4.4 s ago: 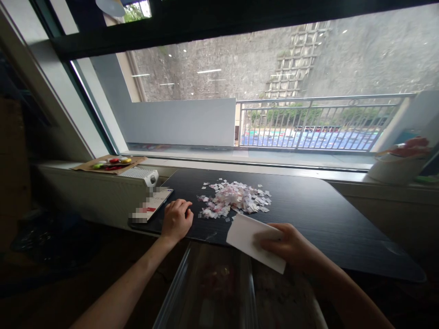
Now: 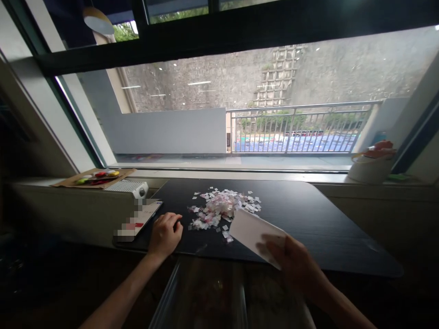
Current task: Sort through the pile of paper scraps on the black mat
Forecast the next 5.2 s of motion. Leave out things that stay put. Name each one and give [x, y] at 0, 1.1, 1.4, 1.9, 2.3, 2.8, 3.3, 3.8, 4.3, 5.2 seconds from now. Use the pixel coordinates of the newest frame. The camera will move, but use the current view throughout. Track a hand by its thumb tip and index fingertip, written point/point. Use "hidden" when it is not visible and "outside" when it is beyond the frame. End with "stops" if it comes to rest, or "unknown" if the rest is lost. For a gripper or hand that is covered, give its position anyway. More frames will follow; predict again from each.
white plastic scraper card: [258, 237] [247, 251] [256, 235] [255, 237] [249, 236] [266, 239] [253, 247] [249, 245] [248, 242] [250, 246]
pink and white paper scrap: [228, 237] [227, 235] [227, 234] [226, 242] [226, 242] [241, 240] hidden hidden hidden hidden
right hand: [267, 242]/[261, 237] [258, 253]/[253, 254] [263, 243]/[257, 240] [263, 243]/[256, 242] [256, 239]/[250, 239] [277, 243]/[271, 242] [263, 249]/[257, 249] [259, 245]/[255, 244] [256, 243]/[253, 245] [261, 249]/[257, 250]

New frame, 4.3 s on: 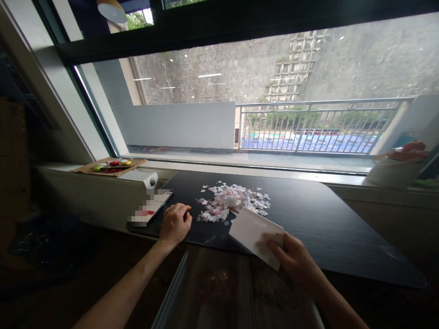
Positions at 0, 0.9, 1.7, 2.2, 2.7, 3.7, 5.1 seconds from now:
white plastic scraper card: [257, 238] [259, 242] [300, 250] [295, 251] [305, 242] [295, 241] [262, 237]
small white paper scrap: hidden hidden [265, 239] [263, 248] [265, 245] hidden hidden
right hand: [265, 240]/[261, 241] [271, 246]/[266, 246] [309, 253]/[302, 251] [304, 256]/[297, 256] [317, 245]/[308, 243] [307, 240]/[298, 240] [274, 240]/[268, 239]

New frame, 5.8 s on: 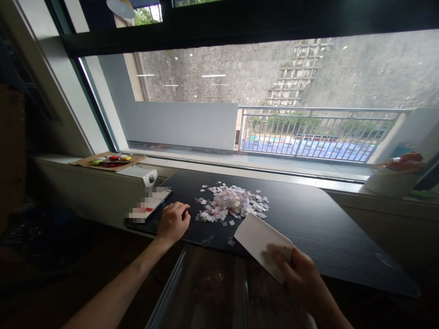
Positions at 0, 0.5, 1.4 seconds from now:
white plastic scraper card: [264, 246] [267, 243] [245, 243]
right hand: [271, 250]/[266, 251] [275, 245]/[270, 245] [255, 244]/[252, 245]

